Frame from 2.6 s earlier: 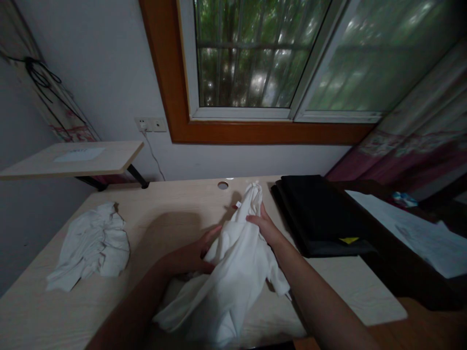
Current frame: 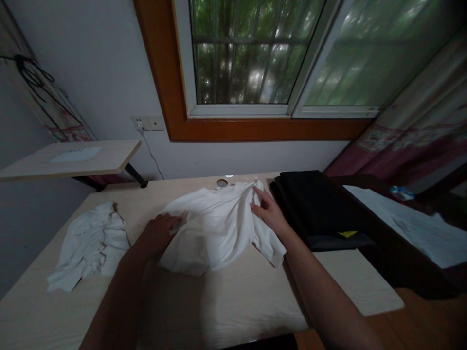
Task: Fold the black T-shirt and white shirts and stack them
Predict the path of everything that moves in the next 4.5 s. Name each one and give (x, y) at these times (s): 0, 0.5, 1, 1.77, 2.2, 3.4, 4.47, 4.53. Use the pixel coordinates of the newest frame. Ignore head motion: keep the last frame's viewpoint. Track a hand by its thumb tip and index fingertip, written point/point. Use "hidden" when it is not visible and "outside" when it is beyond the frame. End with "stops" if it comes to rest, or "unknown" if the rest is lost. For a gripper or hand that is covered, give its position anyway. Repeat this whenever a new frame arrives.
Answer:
white T-shirt: (217, 227) (208, 230) (204, 222) (204, 209) (207, 208) (203, 205) (200, 209) (201, 209)
left hand: (175, 231)/(182, 221) (169, 222)/(167, 225) (138, 203)/(136, 205) (193, 225)/(187, 208) (201, 237)/(205, 219) (174, 207)/(176, 210) (179, 210)/(186, 208) (180, 211)/(185, 208)
right hand: (251, 204)/(253, 187) (230, 245)/(222, 224) (239, 211)/(237, 215) (224, 234)/(220, 215) (233, 217)/(228, 214) (236, 218)/(231, 214) (257, 196)/(251, 191) (260, 192)/(254, 186)

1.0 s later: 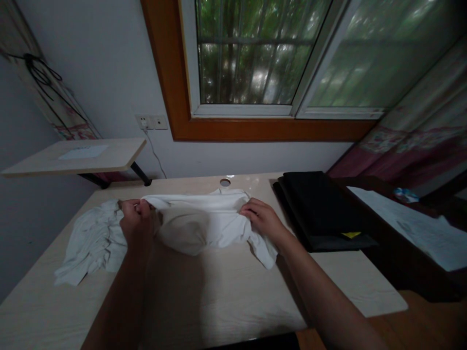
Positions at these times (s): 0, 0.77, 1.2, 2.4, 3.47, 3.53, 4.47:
white T-shirt: (208, 221) (207, 208) (210, 207) (207, 203) (205, 208) (205, 208) (222, 242)
left hand: (143, 201)/(141, 202) (196, 223)/(191, 207) (205, 236)/(208, 218) (178, 206)/(180, 209) (183, 209)/(189, 207) (184, 209)/(189, 207) (180, 212)/(182, 212)
right hand: (243, 210)/(241, 214) (227, 233)/(223, 214) (236, 217)/(232, 214) (240, 218)/(235, 213) (261, 196)/(255, 191) (264, 191)/(258, 186) unknown

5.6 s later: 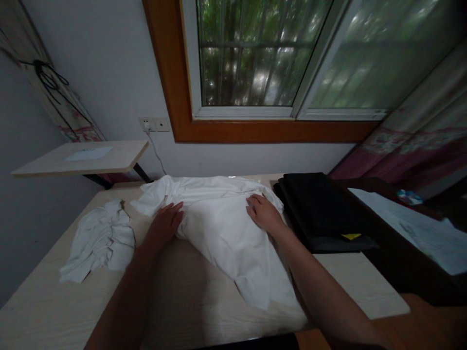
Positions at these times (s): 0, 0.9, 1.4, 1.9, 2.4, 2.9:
white T-shirt: (223, 228) (229, 228) (228, 228) (212, 238) (217, 237) (220, 254)
left hand: (181, 214)/(184, 205) (190, 219)/(194, 217) (189, 227)/(194, 207) (122, 211)/(133, 192) (169, 214)/(175, 212) (184, 234)/(178, 245)
right hand: (249, 208)/(247, 200) (250, 208)/(249, 200) (250, 208)/(249, 200) (250, 208)/(249, 200) (251, 208)/(249, 200) (253, 220)/(252, 220)

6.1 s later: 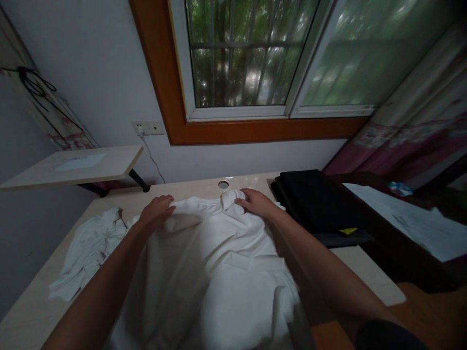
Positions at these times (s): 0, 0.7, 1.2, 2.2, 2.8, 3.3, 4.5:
white T-shirt: (208, 272) (209, 265) (209, 261) (213, 262) (213, 263) (214, 271) (210, 279)
left hand: (173, 206)/(173, 203) (152, 200)/(151, 198) (154, 199)/(153, 198) (157, 198)/(157, 192) (188, 217)/(191, 211) (189, 231)/(193, 220) (191, 250)/(198, 235)
right hand: (238, 201)/(238, 195) (248, 200)/(248, 198) (254, 169)/(257, 164) (274, 171)/(276, 170) (231, 212)/(229, 205) (234, 226)/(232, 216) (224, 239)/(222, 223)

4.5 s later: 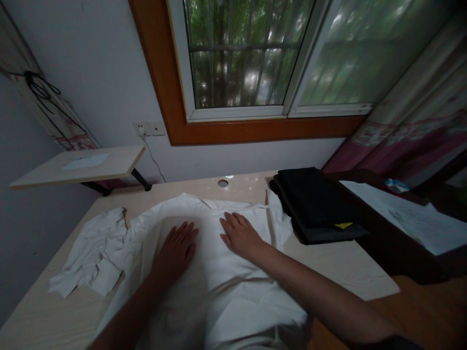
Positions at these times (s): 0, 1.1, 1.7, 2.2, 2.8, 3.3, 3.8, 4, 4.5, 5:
white T-shirt: (210, 272) (212, 267) (213, 266) (214, 267) (208, 265) (203, 266) (202, 266) (202, 263) (204, 263) (210, 262)
left hand: (192, 245)/(199, 231) (172, 214)/(170, 204) (170, 210)/(168, 200) (184, 215)/(185, 205) (200, 216)/(200, 205) (195, 213)/(195, 202) (196, 213)/(198, 202) (204, 220)/(211, 214) (232, 212)/(237, 203) (238, 204)/(241, 191)
right hand: (224, 234)/(221, 220) (231, 209)/(229, 199) (243, 205)/(241, 195) (242, 208)/(241, 198) (238, 216)/(236, 205) (262, 209)/(265, 199) unknown

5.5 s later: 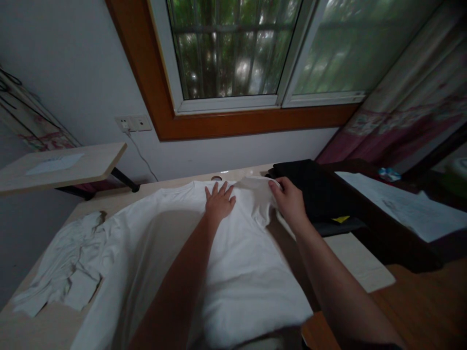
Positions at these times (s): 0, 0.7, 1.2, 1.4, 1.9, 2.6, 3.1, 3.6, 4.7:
left hand: (235, 198)/(235, 186) (228, 191)/(232, 190) (229, 201)/(234, 191) (227, 200)/(232, 190) (220, 191)/(219, 182) (214, 193)/(217, 186) (209, 195)/(216, 192) (204, 203)/(210, 197) (201, 200)/(208, 197)
right hand: (272, 183)/(271, 186) (248, 202)/(243, 204) (257, 232)/(254, 227) (261, 230)/(260, 230) (261, 231)/(257, 227) (250, 234)/(245, 232) (250, 238)/(244, 235) (264, 228)/(259, 226) (262, 231)/(261, 229)

